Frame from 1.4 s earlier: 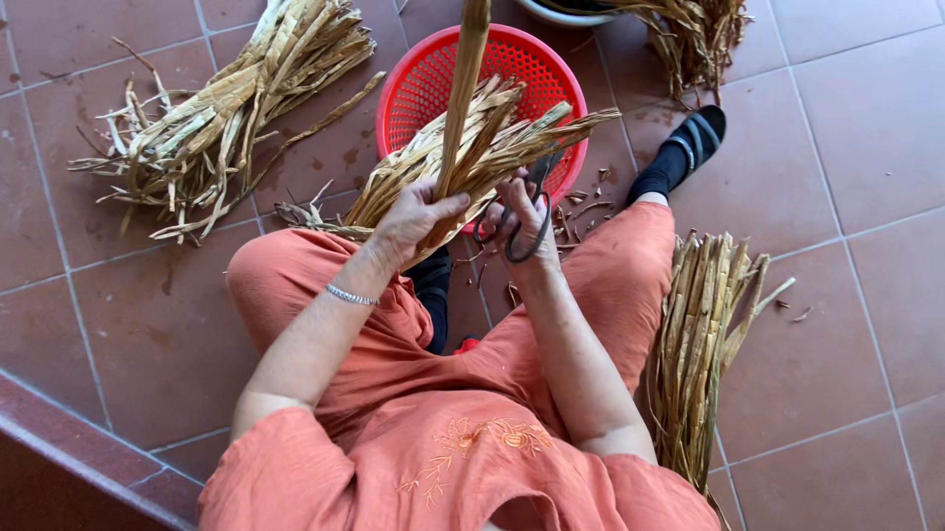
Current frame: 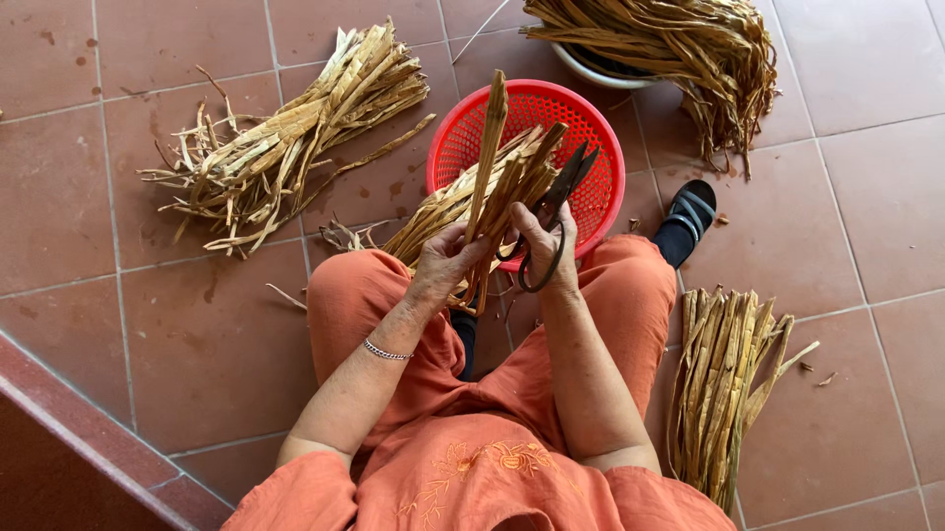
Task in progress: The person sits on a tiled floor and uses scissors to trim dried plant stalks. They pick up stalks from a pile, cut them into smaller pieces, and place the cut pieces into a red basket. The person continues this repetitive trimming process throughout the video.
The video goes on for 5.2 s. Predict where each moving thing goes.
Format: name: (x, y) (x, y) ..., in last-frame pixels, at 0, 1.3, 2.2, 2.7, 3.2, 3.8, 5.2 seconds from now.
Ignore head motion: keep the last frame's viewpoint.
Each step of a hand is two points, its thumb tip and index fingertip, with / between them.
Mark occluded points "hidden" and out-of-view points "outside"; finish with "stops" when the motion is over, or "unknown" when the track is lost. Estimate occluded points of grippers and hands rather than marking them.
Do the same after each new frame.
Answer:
black metal scissors: (552, 209) (589, 232) (597, 204) (566, 228) (556, 241) (558, 241) (547, 244)
small bunch of dried stalks: (499, 184) (540, 221) (517, 207) (490, 185) (499, 194) (496, 200) (484, 193)
left hand: (483, 243)/(489, 227) (532, 249)/(545, 219) (525, 240)/(529, 224) (499, 202)/(506, 193) (505, 213)/(510, 203) (507, 222)/(511, 222) (499, 212)/(501, 198)
right hand: (514, 208)/(525, 191) (539, 228)/(550, 208) (571, 221)/(582, 166) (557, 216)/(548, 191) (545, 229)/(548, 205) (550, 230)/(547, 212) (535, 231)/(531, 218)

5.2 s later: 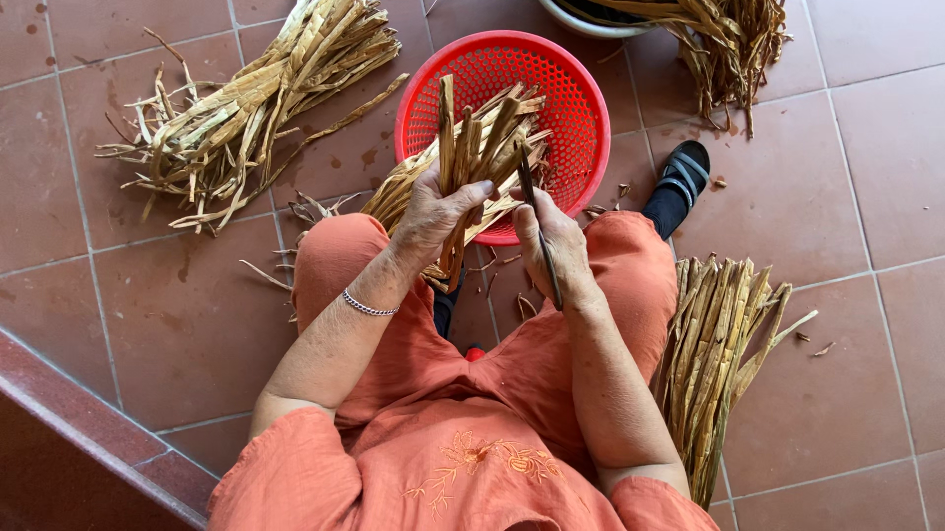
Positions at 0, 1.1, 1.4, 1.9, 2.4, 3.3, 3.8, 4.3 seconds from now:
black metal scissors: (534, 218) (539, 215) (556, 208) (533, 215) (545, 215) (545, 205) (568, 205) (546, 212)
small bunch of dried stalks: (467, 165) (463, 164) (469, 174) (455, 167) (467, 175) (500, 193) (500, 189) (465, 169)
left hand: (484, 186)/(485, 171) (485, 189)/(473, 165) (491, 198)/(482, 171) (473, 174)/(483, 168) (486, 187)/(496, 189) (512, 213)/(504, 190) (510, 215)/(518, 211) (486, 179)/(484, 190)
right hand: (519, 206)/(518, 190) (533, 202)/(515, 195) (560, 196)/(531, 199) (522, 206)/(514, 201) (537, 201)/(530, 189) (508, 200)/(519, 190) (552, 191)/(543, 181) (537, 199)/(518, 191)

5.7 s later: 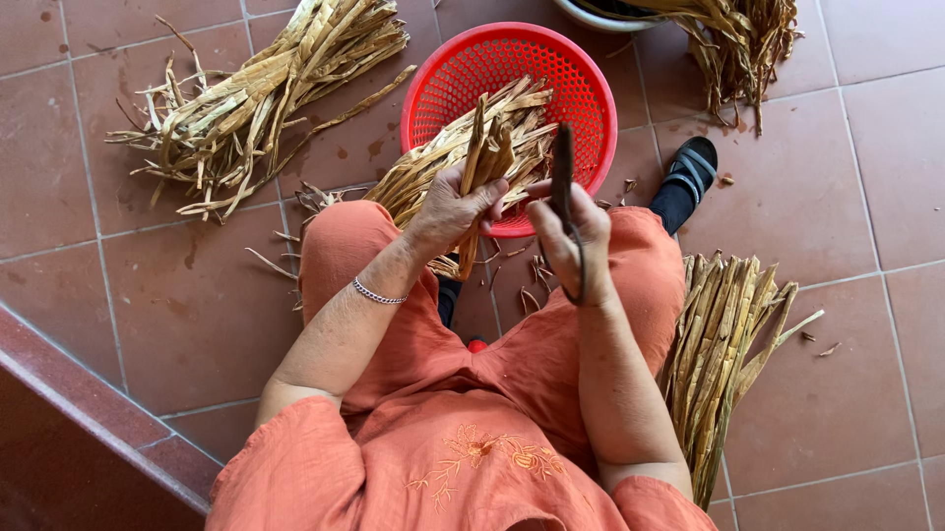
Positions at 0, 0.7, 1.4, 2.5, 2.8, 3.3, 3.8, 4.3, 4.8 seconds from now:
black metal scissors: (565, 207) (580, 198) (575, 194) (539, 206) (562, 200) (573, 206) (576, 196) (544, 215) (545, 211)
small bunch of dried stalks: (483, 170) (505, 184) (492, 170) (480, 164) (487, 173) (521, 193) (486, 175) (474, 165) (472, 160)
left hand: (502, 183)/(507, 182) (506, 203)/(519, 202) (509, 184)/(514, 178) (501, 174)/(510, 179) (508, 186)/(510, 197) (534, 211)/(535, 180) (509, 191)/(512, 182) (494, 174)/(501, 175) (495, 172)/(495, 181)
right hand: (535, 203)/(536, 192) (546, 192)/(549, 187) (553, 185)/(550, 175) (530, 197)/(524, 195) (562, 190)/(538, 196) (538, 196)/(548, 184) (550, 187)/(550, 180) (528, 195)/(529, 180) (530, 197)/(531, 207)

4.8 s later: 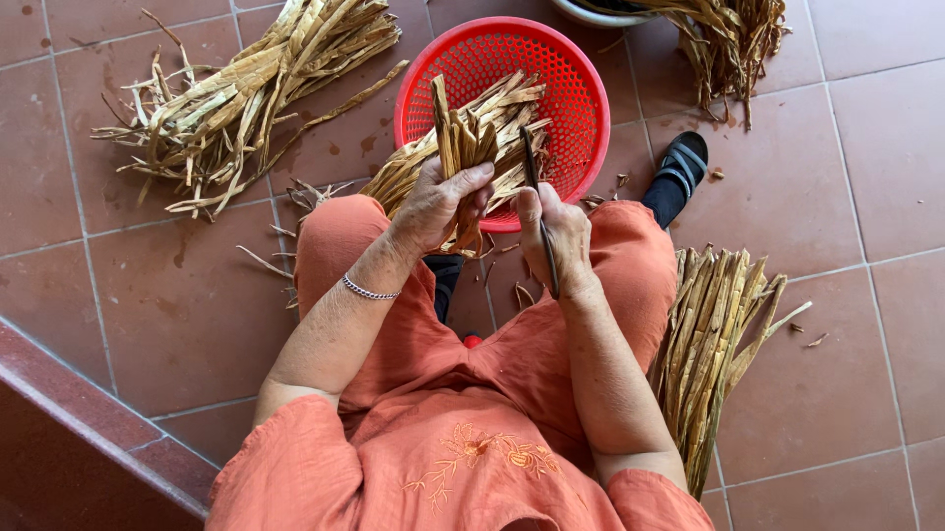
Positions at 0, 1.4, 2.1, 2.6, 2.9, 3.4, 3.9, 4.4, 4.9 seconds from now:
black metal scissors: (537, 207) (559, 192) (533, 201) (539, 194) (534, 203) (511, 229) (505, 221) (521, 217) (588, 212)
small bunch of dried stalks: (464, 156) (486, 167) (462, 151) (465, 142) (478, 147) (467, 164) (462, 156) (472, 163) (512, 202)
left hand: (487, 168)/(487, 177) (503, 186)/(508, 171) (480, 174)/(481, 166) (485, 150)/(491, 144) (501, 153)/(500, 132) (486, 175)/(487, 167) (477, 164)/(477, 158) (489, 179)/(492, 175) (530, 185)/(544, 178)
right hand: (523, 192)/(524, 203) (532, 181)/(532, 186) (524, 188)/(514, 188) (521, 175)/(529, 172) (515, 180)/(530, 178) (497, 208)/(496, 206) (494, 209)/(496, 212) (518, 203)/(508, 212) (564, 195)/(562, 192)

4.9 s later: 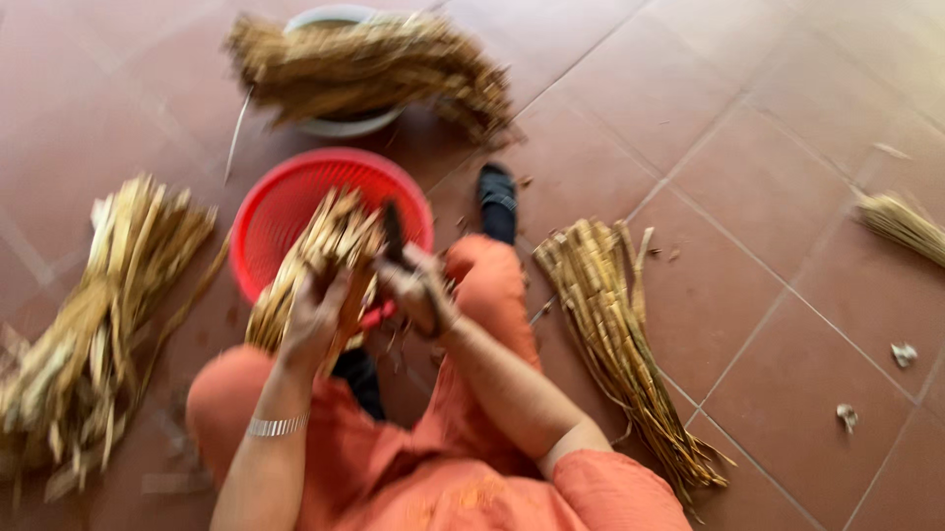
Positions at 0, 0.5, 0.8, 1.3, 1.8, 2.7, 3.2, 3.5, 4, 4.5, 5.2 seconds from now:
black metal scissors: (405, 265) (397, 255) (396, 254) (389, 252) (555, 99) (509, 340) (441, 363) (438, 378) (371, 292) (356, 285) (362, 278)
small bunch of dried stalks: (343, 292) (345, 266) (356, 274) (369, 255) (384, 166) (337, 326) (260, 288) (260, 280) (263, 242) (288, 235) (302, 237)
left hand: (346, 271)/(357, 261) (343, 258)/(363, 239) (379, 311)/(377, 263) (386, 289)/(349, 234) (259, 284)/(241, 283) (199, 261)/(219, 255) (102, 194)/(107, 198) (169, 196)/(178, 189) (272, 232)/(272, 221) (299, 239)/(300, 242) (314, 251)/(318, 250)
right hand: (378, 264)/(376, 263) (372, 261)/(370, 254) (368, 266)/(364, 247) (366, 262)/(367, 260) (537, 23)/(537, 54) (473, 356)/(476, 342) (439, 364)/(434, 355) (444, 399)/(420, 362) (380, 273)/(343, 285) (359, 262)/(328, 281) (349, 270)/(341, 279)

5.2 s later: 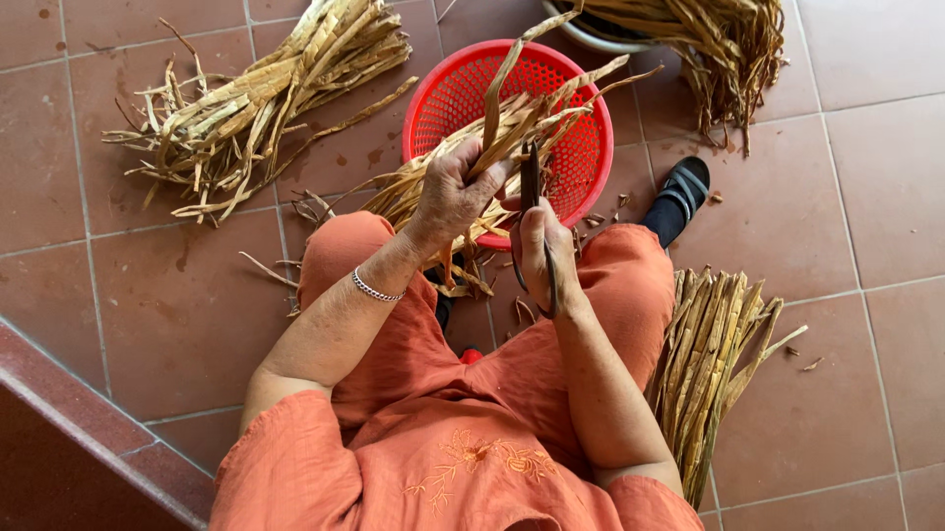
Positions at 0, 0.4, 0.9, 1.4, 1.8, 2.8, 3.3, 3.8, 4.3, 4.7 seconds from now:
black metal scissors: (533, 221) (546, 216) (579, 213) (550, 230) (537, 233) (573, 219) (579, 219) (553, 212) (503, 266) (745, 318)
small bunch of dried stalks: (502, 140) (498, 142) (486, 143) (478, 142) (481, 156) (501, 156) (529, 182) (475, 151) (488, 179) (649, 202)
left hand: (505, 162)/(507, 163) (504, 165)/(507, 167) (497, 167)/(499, 164) (494, 178)/(495, 165) (500, 186)/(503, 172) (503, 178)/(512, 190) (509, 212)/(514, 216) (495, 148)/(508, 142) (507, 192)/(500, 149) (474, 186)/(464, 134)
right hand: (533, 209)/(508, 205) (548, 210)/(524, 192) (584, 208)/(554, 196) (532, 220)/(532, 193) (524, 223)/(527, 214) (566, 214)/(553, 198) (578, 212)/(551, 197) (516, 215)/(527, 191) (473, 238)/(473, 223) (830, 297)/(816, 291)

